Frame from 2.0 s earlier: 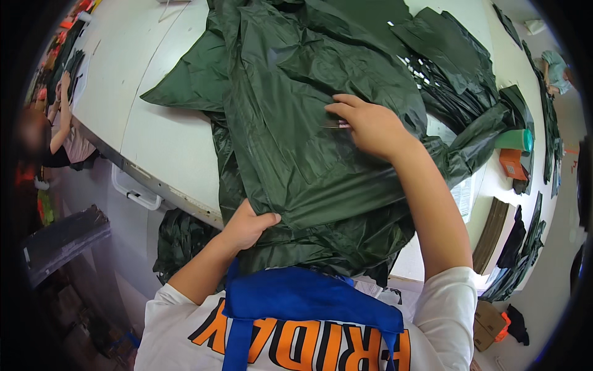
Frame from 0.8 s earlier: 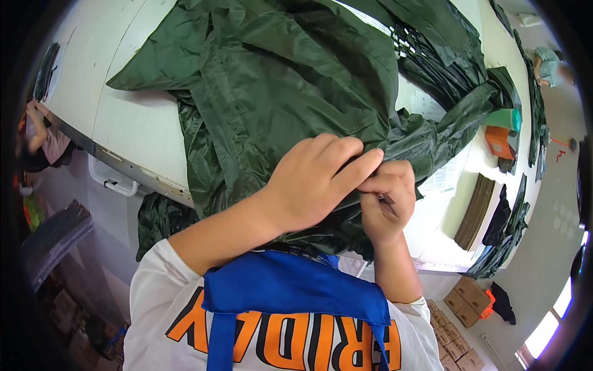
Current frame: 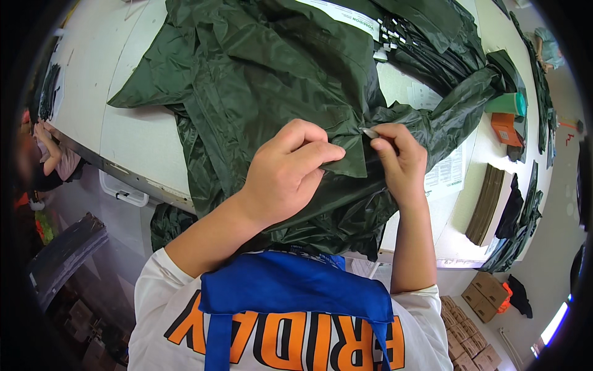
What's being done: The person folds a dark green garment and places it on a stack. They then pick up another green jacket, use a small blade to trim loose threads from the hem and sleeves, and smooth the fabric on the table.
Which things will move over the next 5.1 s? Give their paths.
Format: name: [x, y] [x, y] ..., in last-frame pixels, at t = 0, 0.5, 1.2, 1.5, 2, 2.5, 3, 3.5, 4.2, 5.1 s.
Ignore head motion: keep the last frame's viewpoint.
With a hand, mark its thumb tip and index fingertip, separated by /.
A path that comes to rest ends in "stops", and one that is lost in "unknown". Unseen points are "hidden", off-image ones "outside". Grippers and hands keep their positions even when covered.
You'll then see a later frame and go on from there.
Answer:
dark green jacket: [278, 102] [285, 104] [261, 112] [244, 134] [227, 152] [221, 165] [218, 160] [221, 144] [257, 148] [285, 133]
small metal thread snips: [374, 134] [391, 175] [406, 224] [381, 238] [355, 246] [374, 248] [368, 231] [383, 224] hidden hidden
left hand: [311, 161]/[341, 151] [281, 164]/[289, 153] [325, 201]/[334, 153] [278, 217]/[283, 174] [241, 241]/[262, 228] [231, 236]/[269, 239] [231, 222]/[278, 192] [261, 234]/[246, 200] [42, 95]/[54, 67] [202, 174]/[182, 152]
right hand: [375, 139]/[380, 130] [480, 96]/[477, 91] [384, 218]/[382, 206] [342, 235]/[358, 206] [331, 234]/[339, 228] [334, 263]/[337, 218] [353, 228]/[342, 216] [355, 223]/[365, 227] [377, 184]/[405, 176] [428, 192]/[427, 182]

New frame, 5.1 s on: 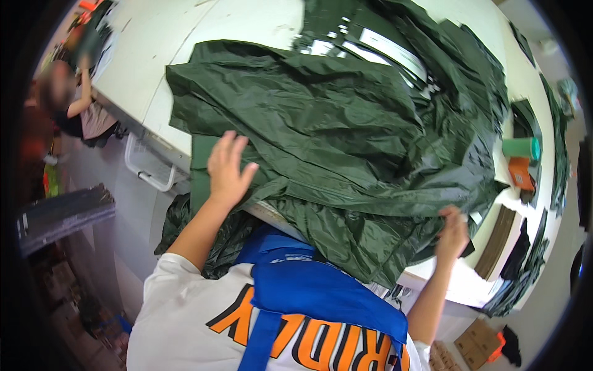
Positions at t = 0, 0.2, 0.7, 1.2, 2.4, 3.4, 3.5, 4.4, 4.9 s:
dark green jacket: [343, 144] [311, 136] [305, 132] [252, 122] [311, 125] [325, 83] [325, 83] [246, 83] [254, 87]
small metal thread snips: hidden [364, 224] [391, 212] hidden hidden hidden hidden [242, 131] [237, 140]
left hand: [252, 167]/[238, 140] [200, 154]/[172, 148] [193, 120]/[191, 115] [203, 161]/[197, 121] [165, 117]/[169, 108] [131, 72]/[142, 61] [132, 70]/[143, 58] [194, 121]/[202, 129] [200, 122]/[209, 130]
right hand: [453, 215]/[452, 207] [375, 223]/[374, 205] [392, 213]/[387, 202] [241, 115]/[251, 94] [553, 109]/[540, 94] unknown

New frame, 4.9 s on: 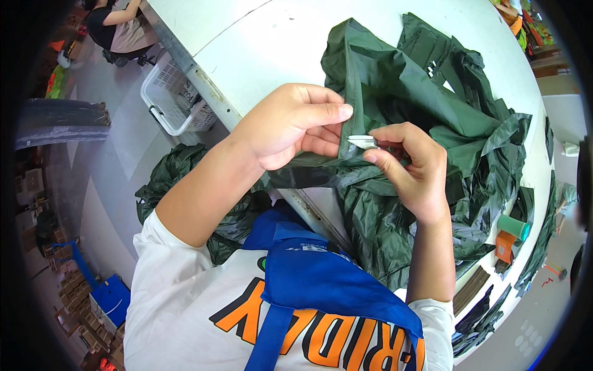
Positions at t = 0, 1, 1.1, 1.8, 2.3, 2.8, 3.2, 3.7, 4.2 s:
dark green jacket: [422, 116] [425, 121] [425, 121] [386, 134] [366, 146] [399, 154] [402, 156] [405, 160] [406, 160]
small metal thread snips: [369, 142] [374, 147] [373, 147] [446, 66] [342, 209] [329, 241] [378, 223] [358, 212] [354, 211]
left hand: [346, 106]/[346, 117] [346, 109]/[340, 124] [345, 109]/[342, 123] [274, 172]/[277, 149] [299, 160]/[316, 168] [337, 169]/[342, 153] [338, 197]/[331, 121] [341, 190]/[332, 130] [338, 191]/[336, 134]
right hand: [366, 156]/[376, 138] [365, 164]/[372, 144] [367, 161]/[373, 146] [418, 68]/[420, 81] [343, 218]/[353, 194] [329, 227]/[326, 217] [361, 241]/[382, 214] [356, 224]/[368, 206] [354, 222]/[364, 206]

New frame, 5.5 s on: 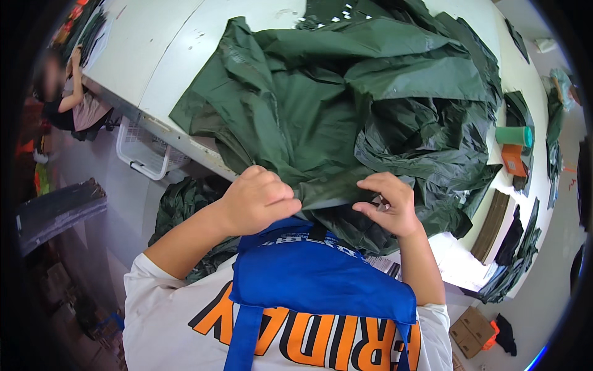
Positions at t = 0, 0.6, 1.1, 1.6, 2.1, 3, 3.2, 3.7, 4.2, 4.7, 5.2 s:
dark green jacket: [343, 121] [339, 136] [335, 138] [326, 134] [325, 119] [332, 102] [334, 97] [326, 122] [316, 124] [322, 111] [327, 108]
small metal thread snips: [381, 201] [408, 262] [416, 264] [325, 202] [317, 193] [389, 103] [401, 100] [398, 108] [356, 149] [352, 140] [357, 141]
left hand: [284, 212]/[294, 210] [290, 211]/[301, 177] [299, 195]/[288, 159] [288, 189]/[273, 159] [289, 185]/[282, 181] [371, 122]/[368, 111] [375, 124]/[374, 115] [312, 173]/[312, 160] [295, 189]/[292, 183] [314, 159]/[311, 156] [325, 161]/[323, 154]
right hand: [357, 208]/[364, 173] [415, 256]/[415, 251] [409, 263]/[411, 256] [314, 203]/[318, 189] [312, 199]/[310, 187] [383, 112]/[380, 101] [389, 116]/[387, 114] [380, 123]/[376, 117] [349, 166]/[345, 157] [341, 158]/[346, 150] [340, 151]/[346, 148]

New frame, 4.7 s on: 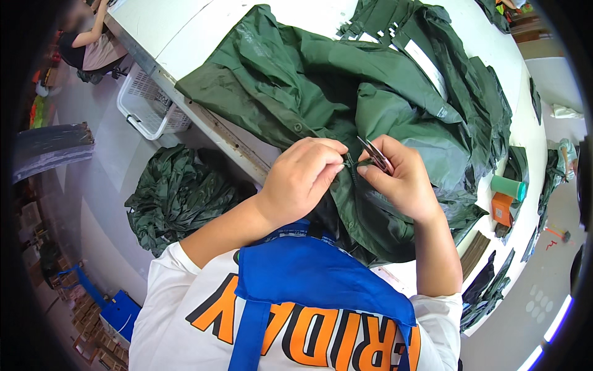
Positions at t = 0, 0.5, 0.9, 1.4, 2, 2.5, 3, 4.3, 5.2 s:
dark green jacket: [357, 121] [362, 119] [388, 145] [379, 147] [414, 145] [388, 140] [346, 132] [391, 152] [385, 152]
small metal thread snips: [376, 156] [380, 158] [373, 173] hidden hidden [416, 257] hidden hidden hidden
left hand: [336, 164]/[337, 161] [346, 169]/[346, 162] [341, 176]/[343, 170] [325, 170]/[320, 155] [230, 43]/[230, 40] [251, 60]/[260, 64] [287, 91]/[292, 87] [322, 120]/[328, 94] [318, 127]/[321, 105]
right hand: [362, 170]/[367, 164] [361, 163]/[367, 162] [357, 174]/[363, 171] [438, 187]/[446, 179] [462, 243]/[474, 243] [410, 250]/[417, 244] [342, 147]/[333, 151] [339, 159]/[350, 163] [347, 183]/[351, 180]

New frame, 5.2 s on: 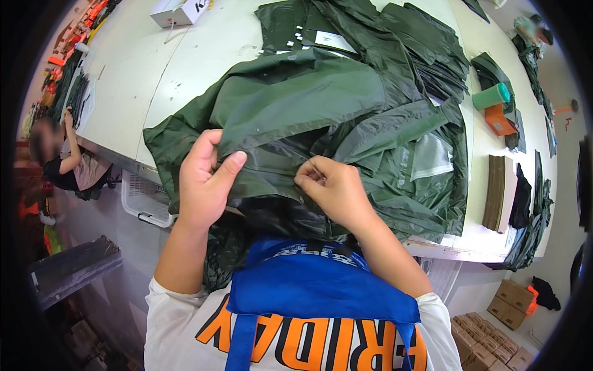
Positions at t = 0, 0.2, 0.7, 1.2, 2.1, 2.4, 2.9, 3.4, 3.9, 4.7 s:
dark green jacket: [315, 139] [310, 139] [313, 136] [320, 134] [349, 142] [352, 143] [362, 136] [372, 146] [355, 139] [316, 131]
left hand: [241, 153]/[238, 137] [245, 158]/[240, 143] [255, 155]/[248, 138] [246, 149]/[241, 127] [191, 137]/[186, 117] [183, 142]/[180, 121] [367, 184]/[377, 168] [366, 180]/[366, 176] [362, 189]/[358, 180] [369, 192]/[362, 190]
right hand: [305, 182]/[309, 178] [321, 177]/[326, 172] [315, 175]/[314, 166] [323, 165]/[322, 155] [408, 177]/[411, 173] [408, 174]/[413, 170] [388, 186]/[399, 180] [381, 171]/[383, 184] [372, 182]/[377, 168] [378, 179]/[384, 171]

